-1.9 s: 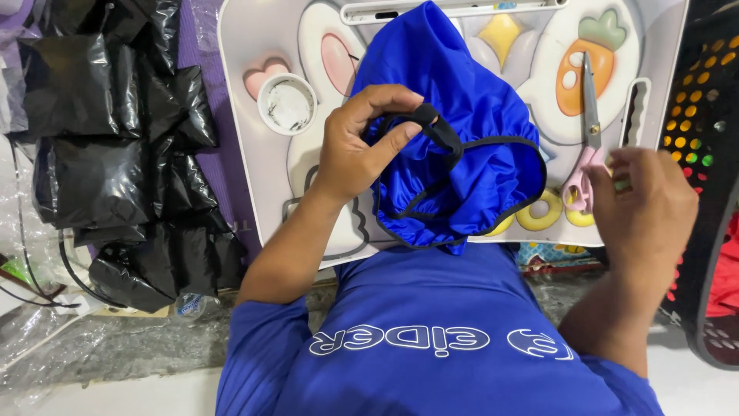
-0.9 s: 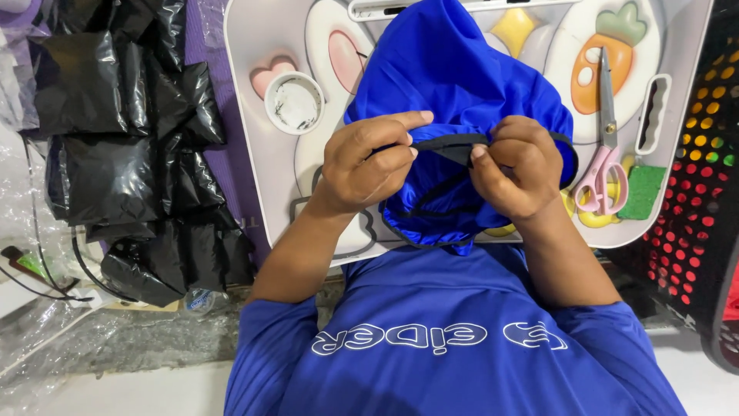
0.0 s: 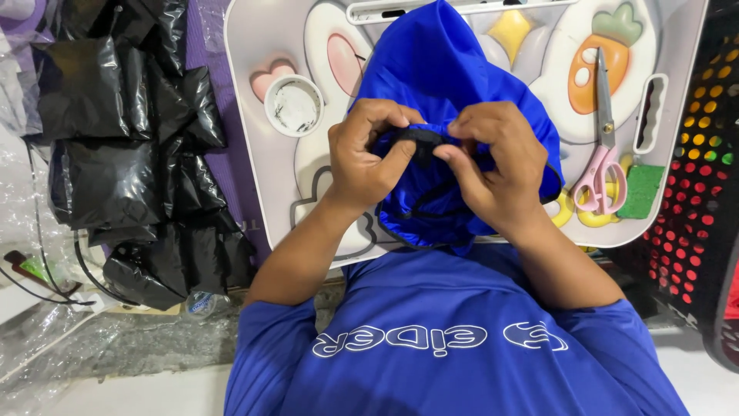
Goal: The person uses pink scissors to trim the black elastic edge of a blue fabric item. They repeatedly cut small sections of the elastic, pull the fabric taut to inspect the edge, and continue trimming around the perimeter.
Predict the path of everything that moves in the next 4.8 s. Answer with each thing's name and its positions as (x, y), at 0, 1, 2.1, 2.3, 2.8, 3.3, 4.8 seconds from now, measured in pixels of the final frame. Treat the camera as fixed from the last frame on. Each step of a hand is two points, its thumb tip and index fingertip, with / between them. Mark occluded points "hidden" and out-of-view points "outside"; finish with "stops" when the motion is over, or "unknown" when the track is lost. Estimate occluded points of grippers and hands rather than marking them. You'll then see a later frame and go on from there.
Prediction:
blue fabric item with black elastic edge: (450, 121) (450, 128) (454, 122) (455, 123) (461, 124) (462, 120) (465, 137)
left hand: (412, 131)/(398, 129) (441, 134)/(435, 118) (435, 132)/(433, 120) (435, 130)/(433, 122) (438, 131)/(434, 125) (442, 128)/(428, 125) (422, 119)/(410, 107)
right hand: (438, 141)/(452, 129) (456, 131)/(456, 110) (486, 115)/(476, 117) (461, 124)/(457, 111) (454, 125)/(451, 115) (468, 121)/(466, 119) (593, 198)/(616, 194)

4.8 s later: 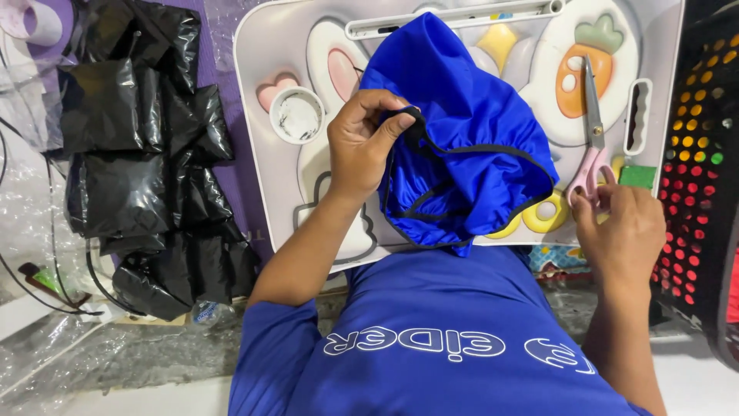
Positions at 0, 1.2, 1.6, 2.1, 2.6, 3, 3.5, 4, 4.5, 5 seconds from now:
blue fabric item with black elastic edge: (453, 136) (436, 140) (436, 143) (438, 143) stops
pink-handled scissors: (595, 139) (500, 169) (485, 177) (477, 177) (478, 174) (487, 171) (498, 181) (491, 184) (490, 184) (547, 181)
left hand: (413, 120)/(401, 109) (413, 123)/(400, 115) (417, 129)/(404, 122) (420, 132)/(407, 125) (424, 134)/(411, 124) (424, 135)/(411, 125) (422, 132)/(406, 125) (419, 127)/(402, 122) (420, 130)/(402, 123) (416, 141)/(395, 129)
right hand: (579, 199)/(601, 195) (484, 241)/(514, 187) (477, 236)/(502, 195) (472, 237)/(493, 202) (469, 232)/(495, 197) (495, 214)/(501, 194) (489, 256)/(503, 217) (483, 245)/(507, 205) (496, 225)/(502, 203) (513, 252)/(544, 215)

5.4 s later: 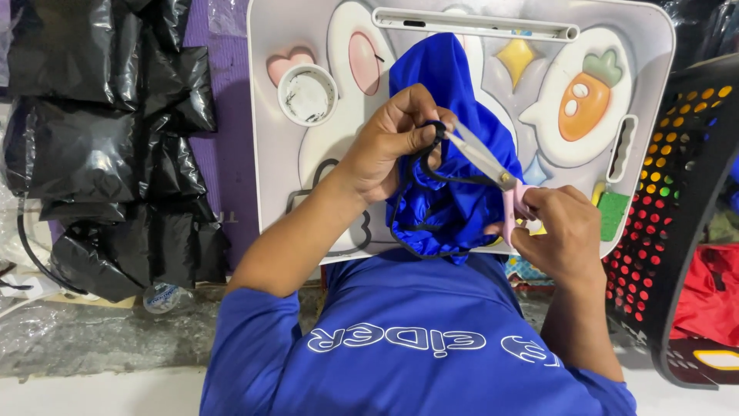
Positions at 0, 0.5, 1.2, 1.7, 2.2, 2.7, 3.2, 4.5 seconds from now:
blue fabric item with black elastic edge: (450, 150) (448, 150) (452, 149) (459, 141) (473, 146) (556, 116) (531, 49) (517, 84)
pink-handled scissors: (507, 180) (499, 181) (502, 183) (593, 133) (586, 142) outside stops
left hand: (435, 132)/(426, 119) (435, 127)/(428, 119) (438, 126)/(432, 120) (432, 128)/(431, 93) (436, 126)/(453, 110) (564, 42)/(574, 8) outside outside
right hand: (494, 217)/(520, 201) (517, 212)/(517, 199) (518, 219)/(517, 202) (551, 184)/(593, 181) (580, 192)/(593, 189) (543, 101)/(628, 25) (587, 24)/outside (589, 23)/outside

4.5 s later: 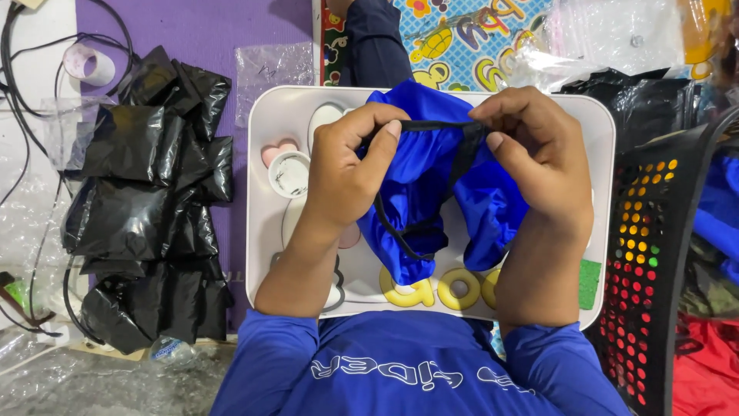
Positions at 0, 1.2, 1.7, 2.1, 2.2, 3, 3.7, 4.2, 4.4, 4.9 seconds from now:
blue fabric item with black elastic edge: (439, 176) (437, 171) (434, 142) (439, 139) (438, 133) (395, 116) (413, 111) (413, 111) (410, 112) (428, 121)
left hand: (396, 127)/(415, 130) (400, 130)/(415, 120) (376, 120)/(366, 118) (426, 133)/(401, 116) (462, 181)/(458, 182) (343, 106)/(377, 101) (331, 104)/(387, 112) (354, 118)/(405, 115) (381, 126)/(412, 108) (447, 157)/(440, 144)
right hand: (485, 140)/(477, 120) (499, 126)/(474, 112) (515, 94)/(525, 107) (491, 104)/(509, 92) (497, 102)/(511, 91) (458, 131)/(508, 79) (519, 104)/(534, 128) (513, 107)/(533, 128) (464, 123)/(502, 116) (525, 105)/(537, 97)

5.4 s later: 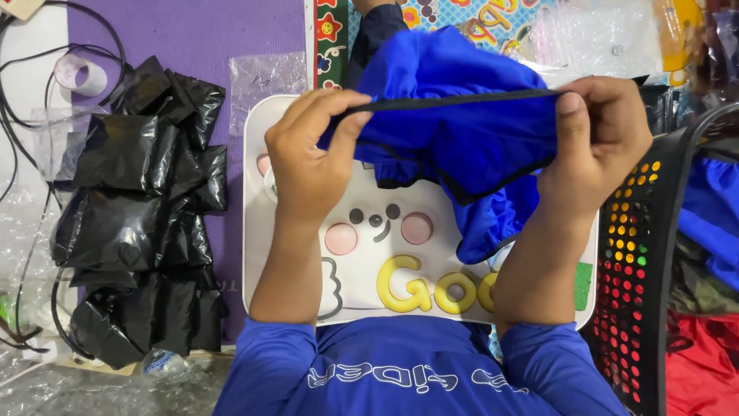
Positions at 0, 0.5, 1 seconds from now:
blue fabric item with black elastic edge: (456, 129) (435, 161) (443, 161)
left hand: (369, 118)/(367, 102) (294, 122)/(306, 130) (342, 156)/(344, 133)
right hand: (570, 96)/(571, 95) (578, 110)/(569, 109) (579, 102)/(586, 102)

